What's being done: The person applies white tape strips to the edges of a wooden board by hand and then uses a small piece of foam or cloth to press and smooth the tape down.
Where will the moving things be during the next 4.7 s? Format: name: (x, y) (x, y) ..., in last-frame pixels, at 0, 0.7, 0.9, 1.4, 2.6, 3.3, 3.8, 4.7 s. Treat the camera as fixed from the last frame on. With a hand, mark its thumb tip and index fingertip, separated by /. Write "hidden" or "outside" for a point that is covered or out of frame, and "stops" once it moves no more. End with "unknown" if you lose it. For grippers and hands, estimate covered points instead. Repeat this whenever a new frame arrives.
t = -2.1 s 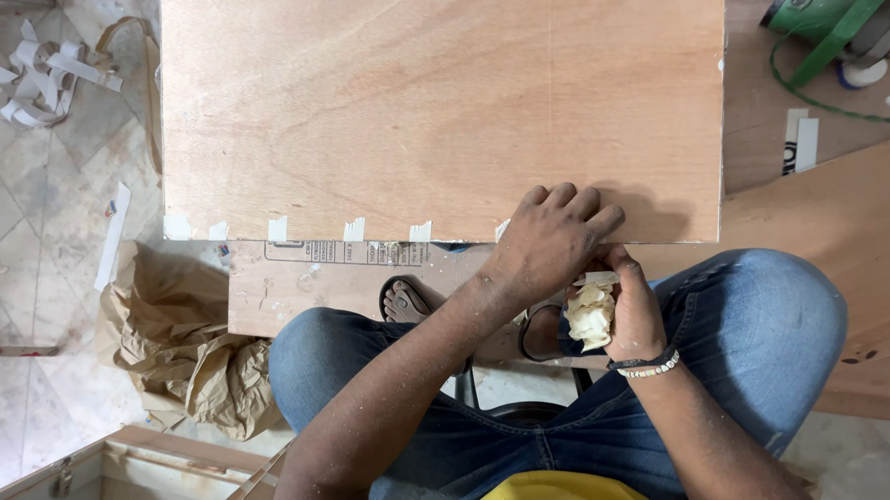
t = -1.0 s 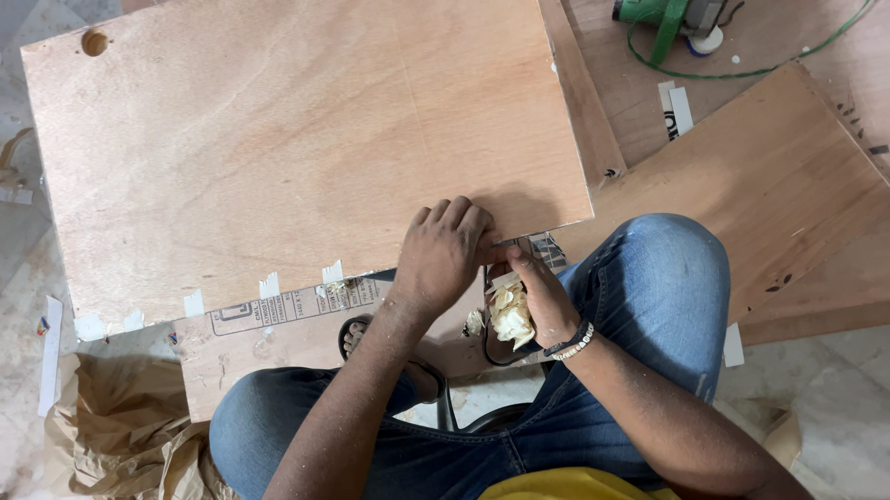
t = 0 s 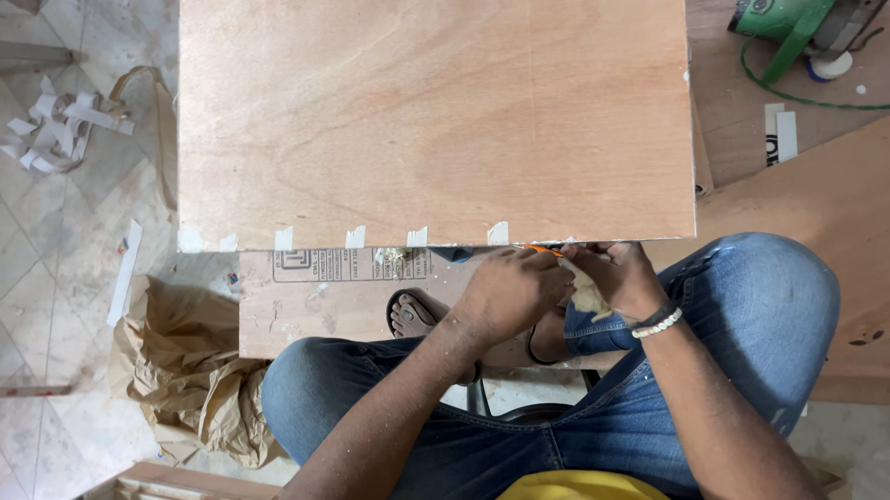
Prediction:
large plywood board: (435, 121) (449, 123) (457, 127) (451, 133) (443, 140) (477, 142) (473, 145) (457, 133)
crumpled wad of masking tape: (588, 294) (541, 329) (549, 340) (553, 330) (549, 316) (579, 287) (575, 292) (560, 323)
left hand: (569, 295)/(559, 280) (509, 236)/(528, 212) (520, 249)/(525, 230) (521, 255)/(515, 231) (520, 269)/(502, 256) (557, 320)/(562, 294) (511, 243)/(503, 199) (504, 221)/(492, 193)
right hand: (563, 250)/(562, 251) (507, 300)/(505, 303) (510, 303)/(516, 317) (526, 291)/(519, 298) (549, 254)/(520, 276) (563, 227)/(559, 245) (562, 230)/(564, 250) (535, 292)/(529, 271)

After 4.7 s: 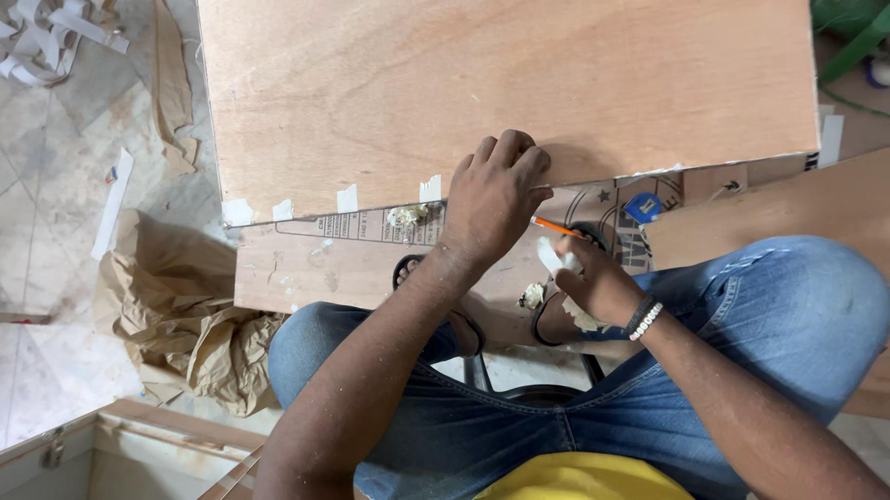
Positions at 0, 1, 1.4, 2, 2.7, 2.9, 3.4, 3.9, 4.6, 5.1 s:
large plywood board: (512, 94) (511, 98) (516, 94) (514, 90) (503, 89) (508, 90) (531, 94) (516, 105) (501, 92) (506, 97)
crumpled wad of masking tape: (581, 308) hidden hidden hidden (532, 266) (537, 252) (565, 267) (586, 250) (620, 222) (597, 235)
left hand: (548, 195)/(540, 164) (504, 210)/(517, 163) (508, 210)/(518, 167) (511, 211)/(504, 187) (502, 190)/(480, 198) (502, 208)/(483, 208) (531, 255)/(523, 251) (497, 227)/(480, 181) (497, 221)/(496, 156) (501, 224)/(507, 163)
right hand: (560, 274)/(555, 252) (476, 313)/(455, 304) (466, 324)/(446, 323) (483, 464)/(474, 485) (543, 187)/(505, 226) (536, 179)/(514, 224) (537, 212)/(531, 230) (553, 192)/(562, 204) (606, 171)/(595, 176) (582, 184)/(576, 182)

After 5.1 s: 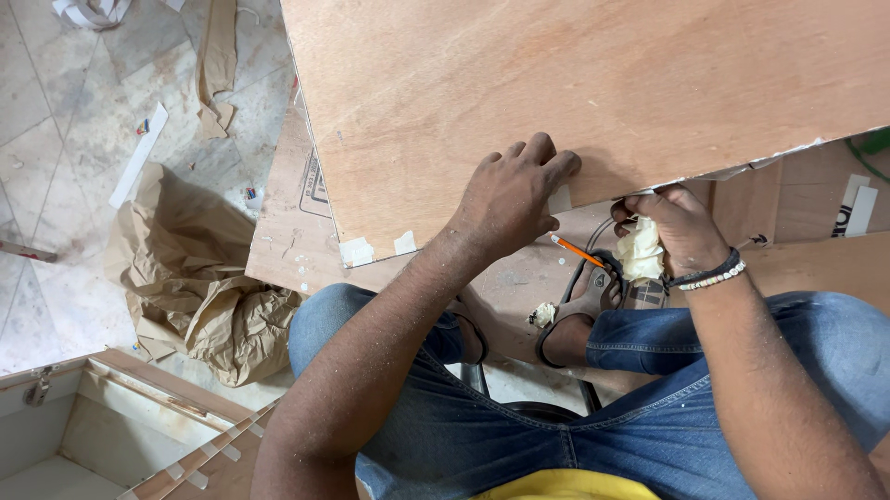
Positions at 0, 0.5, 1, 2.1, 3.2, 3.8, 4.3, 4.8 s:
large plywood board: (577, 100) (576, 97) (572, 92) (529, 87) (555, 104) (551, 112) (552, 112) (546, 123)
crumpled wad of masking tape: (640, 251) (639, 254) (611, 286) (566, 271) (659, 256) (651, 311) (641, 334) (614, 317)
left hand: (552, 225)/(571, 165) (556, 225)/(567, 175) (557, 212)/(560, 170) (563, 239)/(545, 227) (556, 258)/(561, 190) (560, 228)/(556, 223) (570, 236)/(553, 226) (575, 282)/(566, 282)
right hand: (634, 199)/(627, 196) (633, 195)/(621, 197) (573, 246)/(559, 244) (563, 205)/(547, 230) (640, 208)/(628, 212) (608, 271)/(575, 262) (595, 285)/(574, 277) (585, 252)/(570, 273)

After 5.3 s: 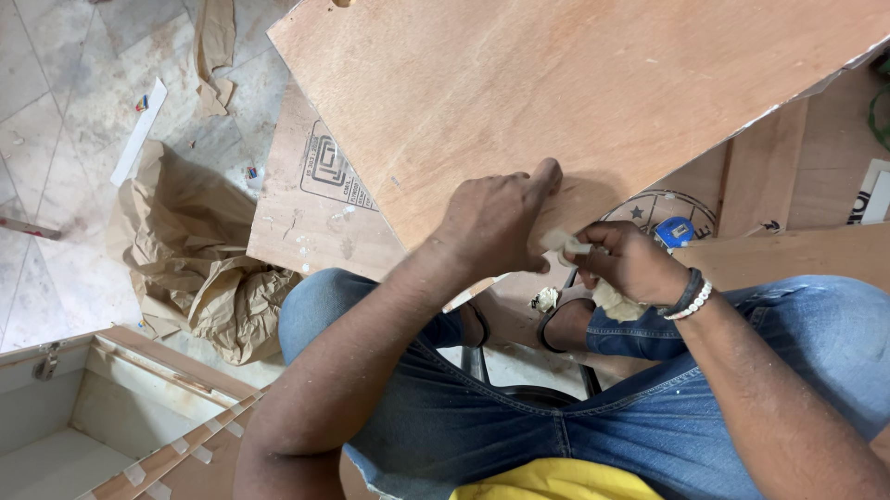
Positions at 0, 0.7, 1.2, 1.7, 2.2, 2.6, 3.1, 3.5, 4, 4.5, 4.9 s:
large plywood board: (549, 104) (535, 97) (535, 97) (535, 97) (543, 113) (543, 111) (545, 110) (544, 113) (543, 122) (560, 113) (557, 109)
crumpled wad of masking tape: (617, 300) (647, 271) (645, 255) (645, 244) (632, 276) (604, 303) (553, 304) (568, 297) (564, 320) (539, 301) (534, 285)
left hand: (545, 268)/(547, 187) (667, 310)/(686, 229) (651, 250)/(669, 207) (549, 272)/(551, 200) (523, 271)/(513, 236) (527, 266)/(509, 253) (515, 246)/(494, 248) (544, 304)/(532, 300) (530, 311)/(540, 204) (495, 293)/(535, 186) (473, 273)/(521, 177)
right hand: (567, 255)/(571, 266) (665, 225)/(621, 197) (702, 236)/(633, 204) (663, 248)/(656, 220) (674, 243)/(625, 262) (599, 261)/(580, 285) (561, 260)/(523, 283) (555, 253)/(545, 288) (543, 285)/(534, 309) (522, 271)/(517, 292) (521, 261)/(521, 275)

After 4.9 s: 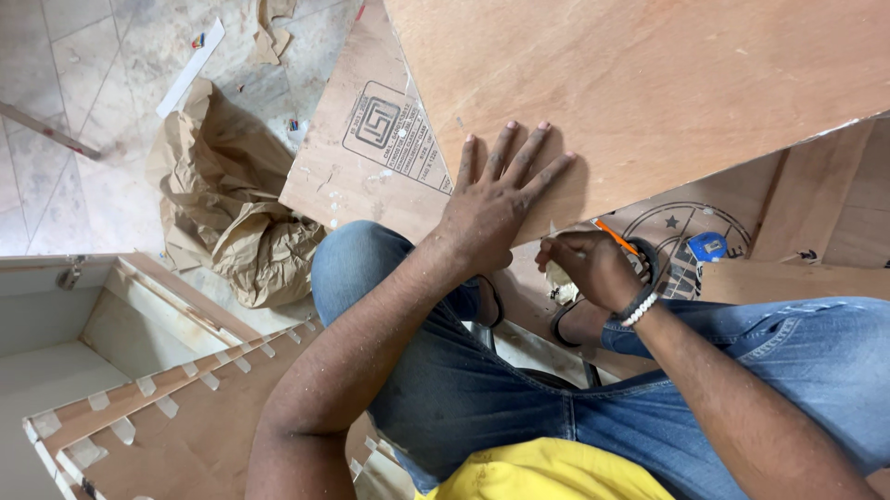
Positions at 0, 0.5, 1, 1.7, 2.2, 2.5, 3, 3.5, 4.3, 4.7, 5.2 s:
large plywood board: (619, 100) (611, 91) (600, 89) (602, 88) (602, 90) (602, 93) (604, 90) (613, 94) (607, 95) (606, 96) (620, 91)
crumpled wad of masking tape: (559, 275) (561, 276) (570, 274) (574, 275) (575, 274) (577, 273) (578, 273) (541, 266) (531, 258) (536, 253) (529, 253)
left hand: (502, 251)/(573, 159) (517, 212)/(519, 176) (516, 199)/(512, 185) (517, 200)/(512, 183) (514, 198)/(516, 179) (512, 196)/(512, 182) (516, 196)/(510, 201) (536, 206)/(522, 202) (519, 237)/(508, 204) (537, 217)/(521, 197) (522, 220)/(517, 199)
right hand: (551, 249)/(548, 264) (570, 251)/(551, 228) (577, 227)/(558, 250) (577, 231)/(562, 253) (579, 233)/(566, 249) (580, 233)/(567, 252) (586, 237)/(575, 243) (547, 234)/(532, 232) (534, 203)/(517, 226) (549, 210)/(533, 223) (541, 206)/(535, 217)

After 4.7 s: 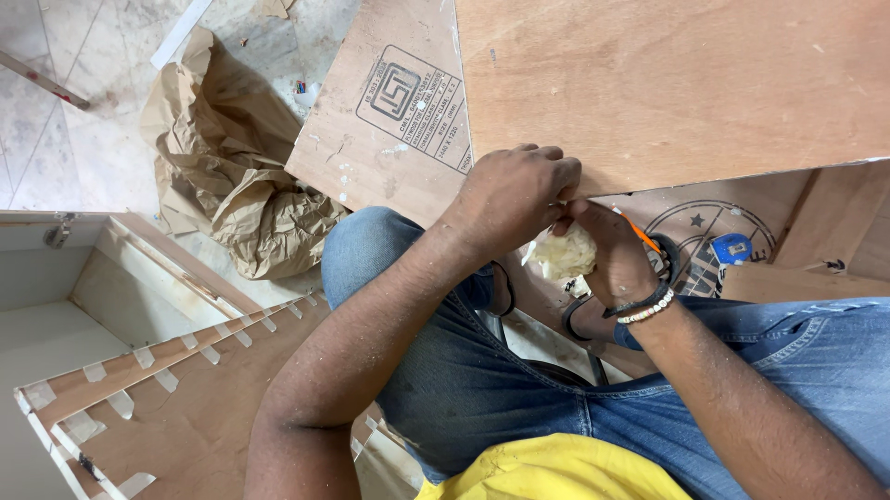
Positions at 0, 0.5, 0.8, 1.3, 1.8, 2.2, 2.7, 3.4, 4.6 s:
crumpled wad of masking tape: (562, 253) (554, 252) (550, 256) (539, 248) (587, 237) (536, 254) (542, 261) (537, 266) (545, 249)
left hand: (570, 216)/(555, 194) (551, 218)/(549, 195) (546, 213)/(548, 193) (530, 201)/(541, 190) (550, 216)/(570, 181) (504, 234)/(506, 173) (520, 215)/(524, 185) (525, 206)/(513, 198) (523, 235)/(475, 253)
right hand: (581, 208)/(560, 221) (572, 203)/(562, 214) (563, 215)/(559, 216) (553, 205)/(547, 209) (604, 206)/(602, 209) (555, 223)/(538, 217) (560, 220)/(553, 234) (554, 220)/(527, 225) (563, 194)/(541, 226)

